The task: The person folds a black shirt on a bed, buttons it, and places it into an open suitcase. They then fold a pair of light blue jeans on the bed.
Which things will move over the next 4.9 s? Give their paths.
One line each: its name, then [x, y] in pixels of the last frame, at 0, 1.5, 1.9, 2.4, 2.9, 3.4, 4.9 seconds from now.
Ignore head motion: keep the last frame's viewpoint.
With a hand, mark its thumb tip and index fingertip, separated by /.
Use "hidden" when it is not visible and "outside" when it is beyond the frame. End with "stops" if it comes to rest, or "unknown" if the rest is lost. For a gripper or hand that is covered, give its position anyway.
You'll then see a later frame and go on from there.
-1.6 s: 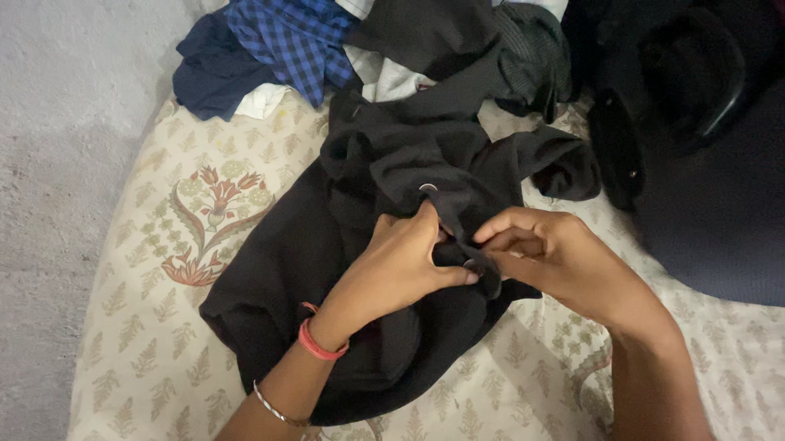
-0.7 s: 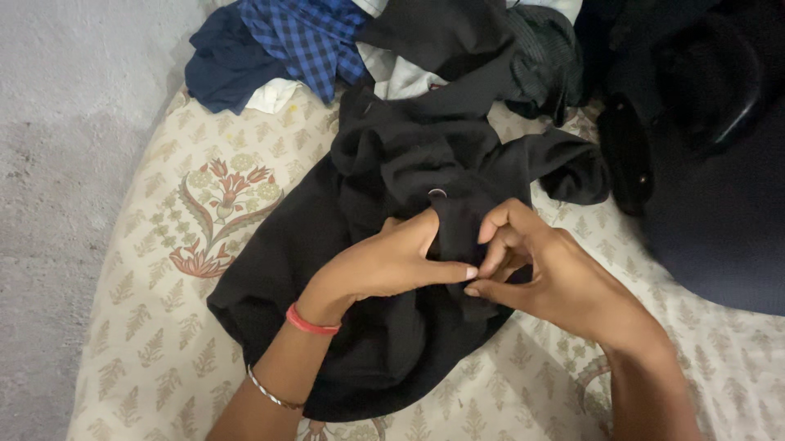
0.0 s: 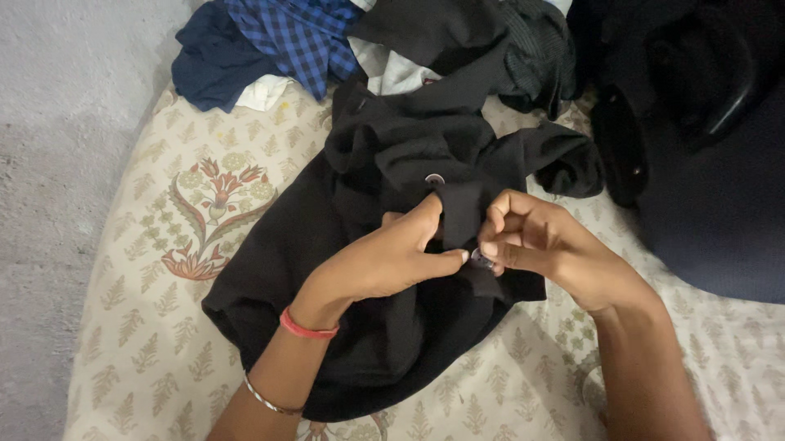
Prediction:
black hooded shirt: [395, 225] [392, 212] [395, 216] [411, 248] [427, 246] [419, 243] [402, 240]
left hand: [470, 261]/[471, 202] [347, 133]/[323, 125] [425, 192]/[440, 180] [465, 312]/[478, 314] [457, 170]/[452, 191] [445, 181]/[433, 192] [232, 124]/[297, 86]
right hand: [487, 251]/[496, 237] [445, 236]/[435, 217] [496, 199]/[494, 202] [530, 190]/[541, 171] [539, 192]/[539, 187] [529, 204]/[528, 200] [452, 208]/[492, 175]

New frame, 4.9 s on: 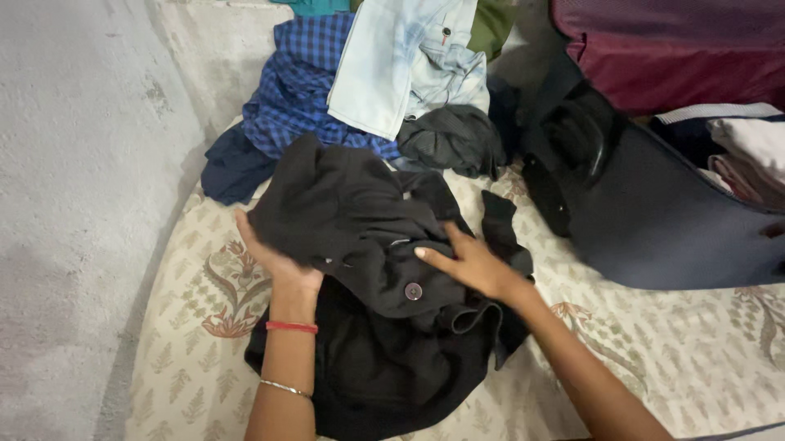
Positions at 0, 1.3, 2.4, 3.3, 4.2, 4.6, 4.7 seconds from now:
black hooded shirt: [386, 282] [372, 276] [347, 267] [345, 264] [428, 107] [389, 200] [396, 249]
left hand: [238, 211]/[287, 176] [265, 298]/[282, 284] [357, 326]/[342, 343] [369, 316]/[366, 334] [205, 58]/[210, 33] [152, 261]/[125, 232] [198, 331]/[175, 318]
right hand: [421, 250]/[442, 222] [425, 275]/[440, 251] [348, 402]/[336, 382] [406, 355]/[419, 307] [623, 92]/[585, 44] [577, 252]/[562, 229] [562, 301]/[551, 292]

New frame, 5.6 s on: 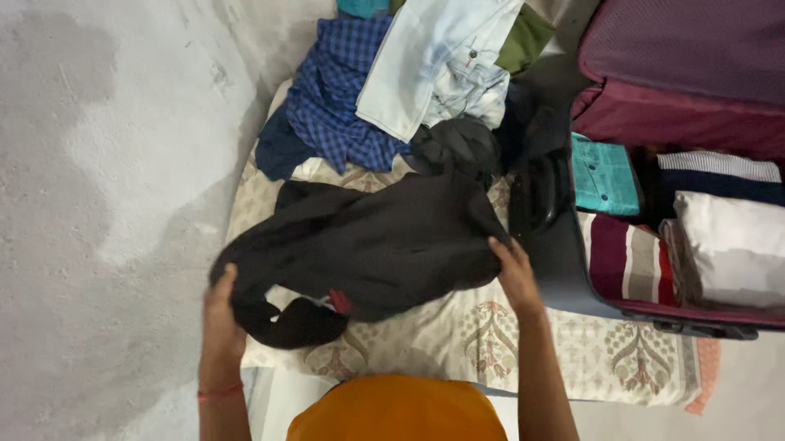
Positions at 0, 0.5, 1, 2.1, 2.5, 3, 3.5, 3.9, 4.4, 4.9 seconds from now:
black hooded shirt: [368, 251] [365, 257] [370, 273] [360, 144] [352, 192] [362, 203] [358, 245] [359, 245] [361, 246] [354, 242]
left hand: [230, 266]/[246, 258] [199, 233]/[214, 228] [246, 266]/[263, 279] [223, 222]/[225, 223] [270, 263]/[231, 244] [289, 266]/[295, 251] [298, 327]/[293, 323] [349, 312]/[332, 289] [347, 247]/[325, 224] [325, 243]/[310, 220]
right hand: [493, 245]/[488, 237] [562, 261]/[588, 269] [484, 329]/[486, 318] [483, 245]/[500, 214] [465, 294]/[472, 283] [479, 292]/[486, 290] [481, 340]/[494, 335] [468, 292]/[479, 281] [415, 269]/[416, 263] [360, 194]/[366, 184]

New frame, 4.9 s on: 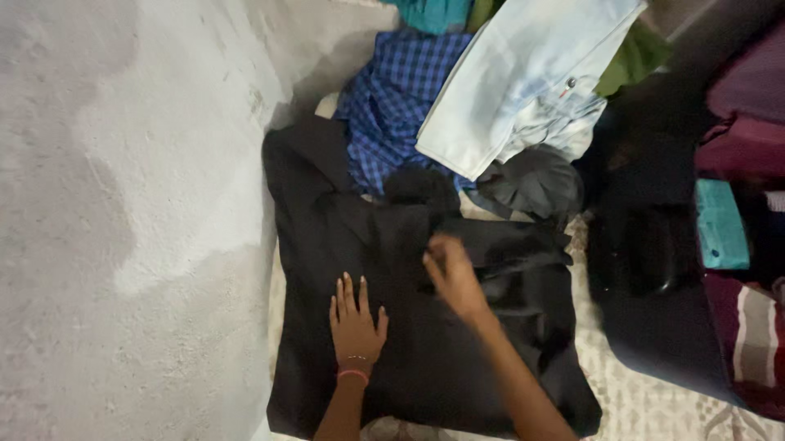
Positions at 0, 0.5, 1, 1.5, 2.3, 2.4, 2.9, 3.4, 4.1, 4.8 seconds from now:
black hooded shirt: [417, 312] [408, 293] [419, 303] [414, 307] [418, 294] [421, 292] [426, 295] [450, 269] [438, 279] [422, 284]
left hand: [379, 307]/[359, 278] [383, 307]/[363, 282] [392, 310]/[370, 289] [391, 309]/[371, 284] [392, 303]/[371, 276] [392, 302]/[371, 275] [403, 174]/[368, 150] [371, 156]/[353, 139] [395, 347]/[384, 314] [454, 421]/[459, 364]
right hand: [427, 257]/[433, 242] [457, 174]/[469, 170] [387, 272]/[428, 238] [440, 186]/[433, 176] [510, 262]/[513, 256] [548, 257]/[554, 252] [579, 247]/[576, 250] [601, 209]/[615, 213] [517, 341]/[540, 313] [561, 389]/[573, 391]

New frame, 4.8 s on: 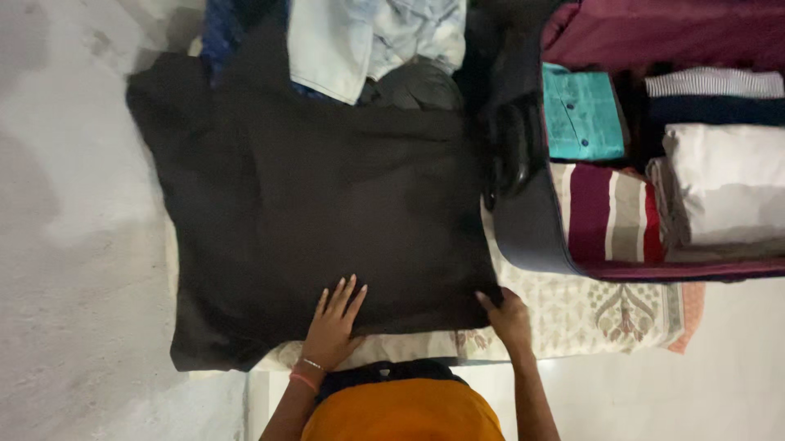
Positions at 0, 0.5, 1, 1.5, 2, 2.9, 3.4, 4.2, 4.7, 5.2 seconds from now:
black hooded shirt: [329, 220] [324, 232] [307, 253] [313, 236] [284, 261] [309, 228] [321, 263] [344, 277] [337, 277] [339, 253]
left hand: [369, 338]/[366, 286] [250, 337]/[221, 321] [200, 332]/[206, 323] [234, 307]/[232, 268] [164, 372]/[164, 349] [204, 337]/[202, 340] [180, 380]/[186, 384] [263, 365]/[239, 358] [265, 330]/[244, 320] [216, 260]/[189, 252]
right hand: [476, 298]/[491, 299] [404, 321]/[424, 287] [287, 386]/[293, 323] [293, 295]/[300, 291] [250, 324]/[260, 321] [436, 343]/[422, 302] [514, 355]/[494, 329] [450, 338]/[456, 312] [380, 336]/[383, 302] [296, 289]/[299, 253]

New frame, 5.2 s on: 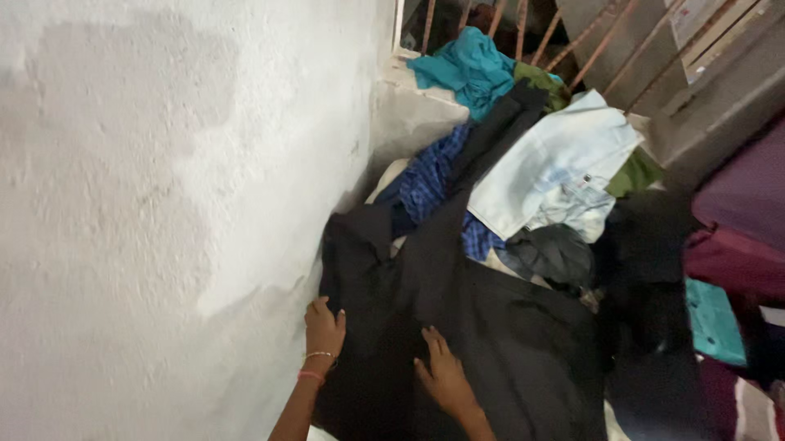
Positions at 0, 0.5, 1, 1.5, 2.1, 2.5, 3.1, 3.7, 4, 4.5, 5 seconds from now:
black hooded shirt: [448, 343] [447, 338] [457, 351] [458, 356] [458, 361] [471, 374] [459, 366] [463, 359] [457, 361] [454, 351] [451, 352]
left hand: [343, 310]/[326, 295] [329, 269]/[319, 255] [296, 361]/[304, 367] [327, 331]/[285, 337] [395, 337]/[391, 322] [382, 365]/[369, 335] [333, 324]/[337, 306] [356, 323]/[354, 313] [326, 323]/[326, 310] [369, 309]/[354, 287] [388, 282]/[391, 269]
right hand: [416, 360]/[425, 330] [410, 362]/[419, 335] [404, 354]/[418, 333] [407, 361]/[414, 340] [442, 367]/[433, 365] [483, 357]/[467, 367] [437, 389]/[432, 400] [381, 288]/[397, 287] [352, 278]/[358, 272] [425, 294]/[453, 289] [448, 336]/[453, 351]

